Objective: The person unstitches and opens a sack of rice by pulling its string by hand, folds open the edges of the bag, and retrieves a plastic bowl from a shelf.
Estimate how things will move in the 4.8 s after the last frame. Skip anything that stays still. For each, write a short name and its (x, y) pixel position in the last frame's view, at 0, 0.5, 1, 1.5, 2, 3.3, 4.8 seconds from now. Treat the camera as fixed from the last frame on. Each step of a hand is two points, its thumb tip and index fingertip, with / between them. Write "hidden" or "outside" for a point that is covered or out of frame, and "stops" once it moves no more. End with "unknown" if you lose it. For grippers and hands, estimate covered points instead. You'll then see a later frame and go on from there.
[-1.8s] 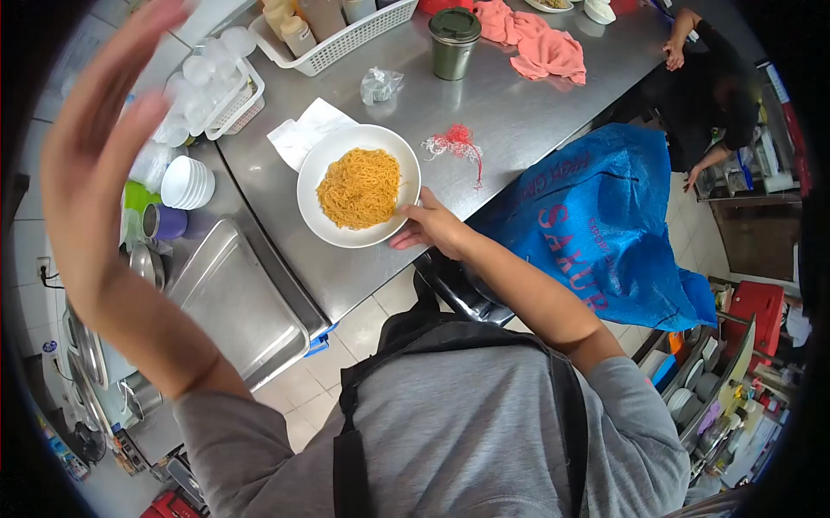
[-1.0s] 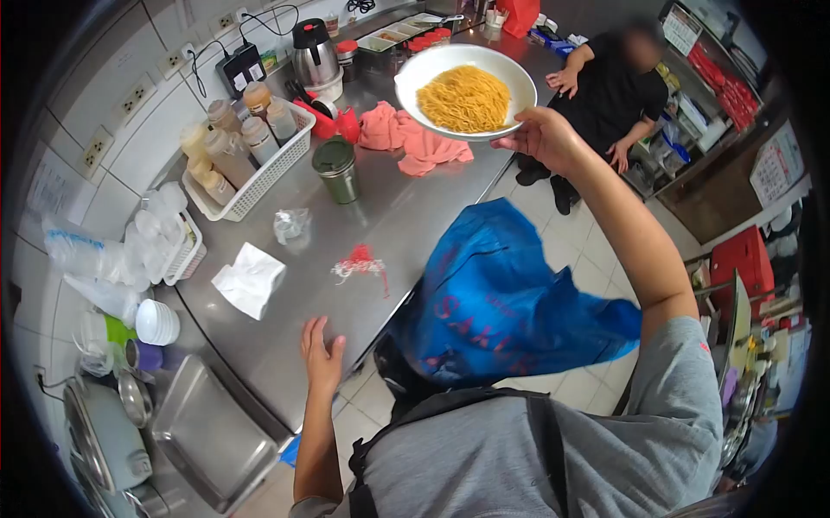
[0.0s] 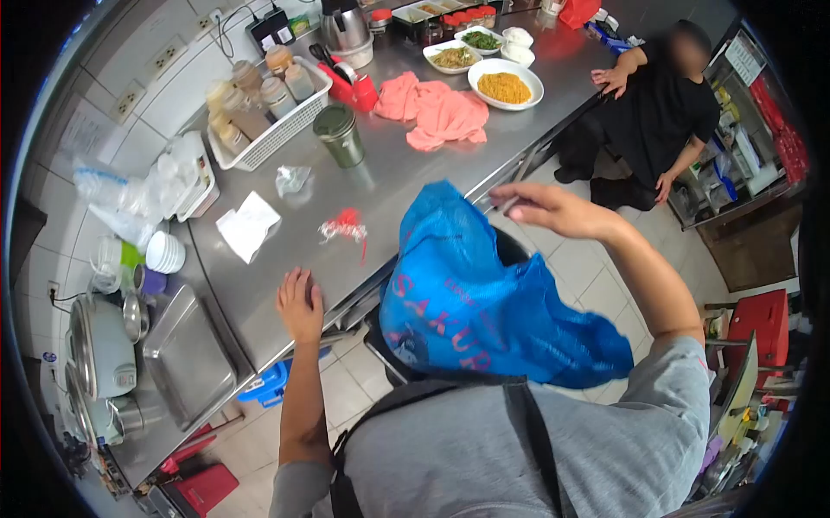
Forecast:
blue woven rice sack: (480, 298) (460, 297) (477, 309) (437, 325) (446, 311) (456, 320) (459, 312)
left hand: (315, 288)/(305, 272) (491, 335)/(466, 297) (427, 296)/(428, 286) (319, 327)/(339, 314) (306, 309)/(329, 312) (350, 329)/(366, 320) (383, 250)/(403, 259)
right hand: (513, 217)/(495, 193) (494, 325)/(494, 332) (540, 320)/(548, 289) (548, 308)/(539, 281) (571, 262)/(563, 250) (564, 329)/(552, 322) (536, 268)/(523, 275)

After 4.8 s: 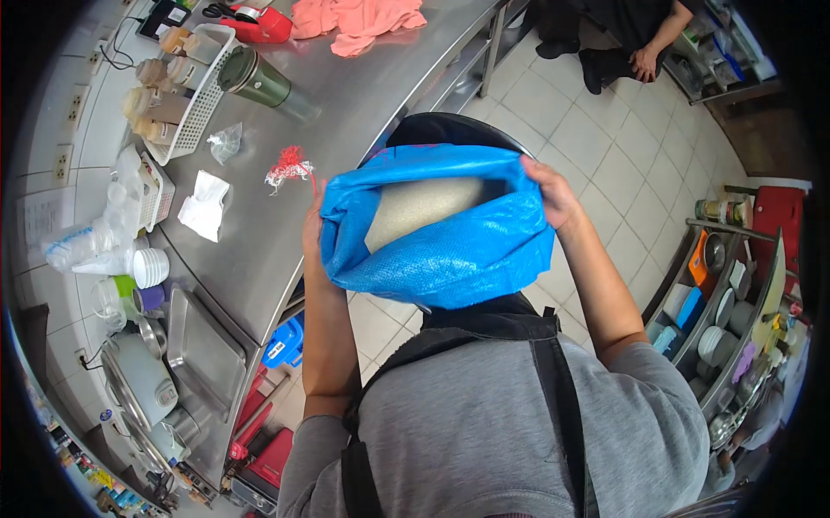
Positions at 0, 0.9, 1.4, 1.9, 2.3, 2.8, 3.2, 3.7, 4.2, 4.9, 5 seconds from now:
left hand: (323, 184)/(351, 186) (350, 255)/(381, 241) (335, 287)/(342, 269) (408, 273)/(416, 262) (358, 283)/(385, 264) (337, 289)/(325, 268) (348, 248)/(348, 239) (340, 245)/(354, 239) (402, 198)/(393, 164) (413, 224)/(419, 206) (392, 269)/(403, 239)
right hand: (520, 156)/(506, 168) (509, 262)/(497, 248) (527, 305)/(535, 297) (521, 263)/(531, 263) (565, 218)/(545, 213) (567, 210)/(588, 179) (421, 184)/(425, 188) (411, 149)/(406, 155) (475, 193)/(465, 156) (470, 237)/(458, 210) (474, 289)/(464, 269)

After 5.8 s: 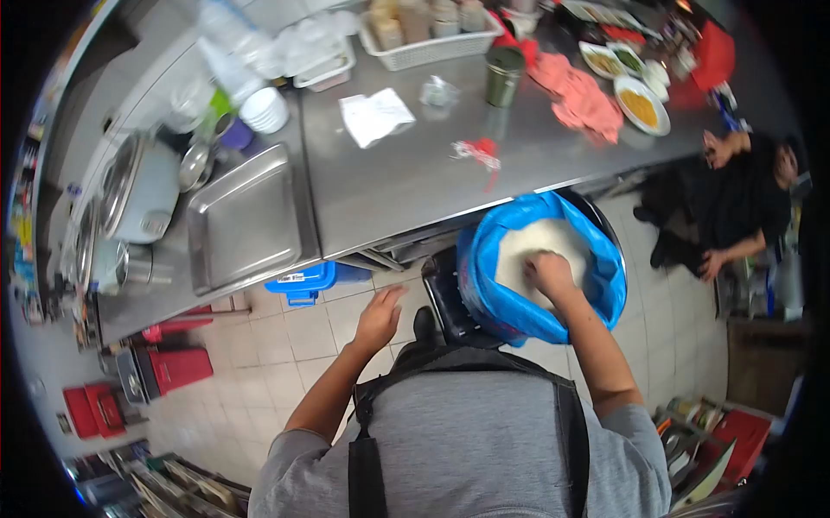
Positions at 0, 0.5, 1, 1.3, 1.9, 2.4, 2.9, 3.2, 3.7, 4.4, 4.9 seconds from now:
rectangular steel tray: (246, 220) (246, 220) (268, 222) (288, 216) (288, 216) hidden hidden hidden hidden hidden hidden
left hand: (400, 308)/(406, 290) (275, 258)/(267, 248) (342, 256)/(331, 248) (331, 261)/(327, 247) (401, 325)/(402, 317) (475, 381)/(470, 375) (524, 426)/(528, 416) (560, 406)/(562, 396) (614, 416)/(614, 407) (626, 431)/(621, 418) (623, 433)/(616, 420)
right hand: (528, 269)/(533, 267) (517, 270)/(534, 238) (542, 266)/(551, 248) (528, 293)/(526, 282) (565, 319)/(566, 301) (472, 507)/(472, 508) (451, 489)/(448, 489) (496, 502)/(497, 500) (589, 488)/(589, 486) (638, 447)/(638, 447) (639, 434)/(638, 433)

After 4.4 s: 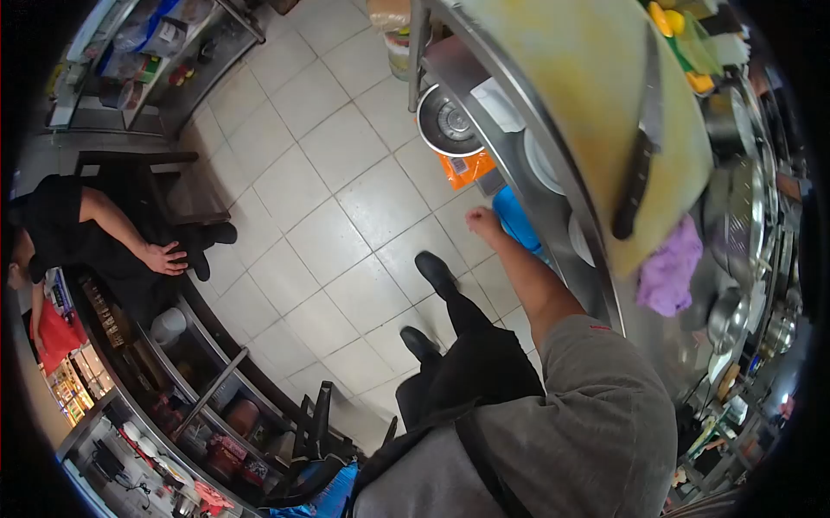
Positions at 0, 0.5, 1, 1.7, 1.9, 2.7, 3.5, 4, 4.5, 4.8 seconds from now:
white square plastic bowl: hidden hidden hidden hidden hidden (636, 326) (642, 313) (636, 359) (465, 492) outside
left hand: (380, 445)/(370, 437) (385, 441)/(376, 435) (399, 448)/(391, 440) (446, 467)/(442, 453) (451, 466)/(447, 452) (437, 467)/(436, 455) (445, 465)/(444, 456) (449, 463)/(447, 454) (456, 496)/(459, 473) outside
right hand: (465, 219)/(465, 219) (444, 205)/(444, 200) (460, 321)/(463, 308) (474, 411)/(484, 388) (482, 409)/(490, 401) (611, 351)/(620, 347) (636, 322)/(643, 321) (626, 364)/(634, 360) (493, 486)/(486, 490) outside

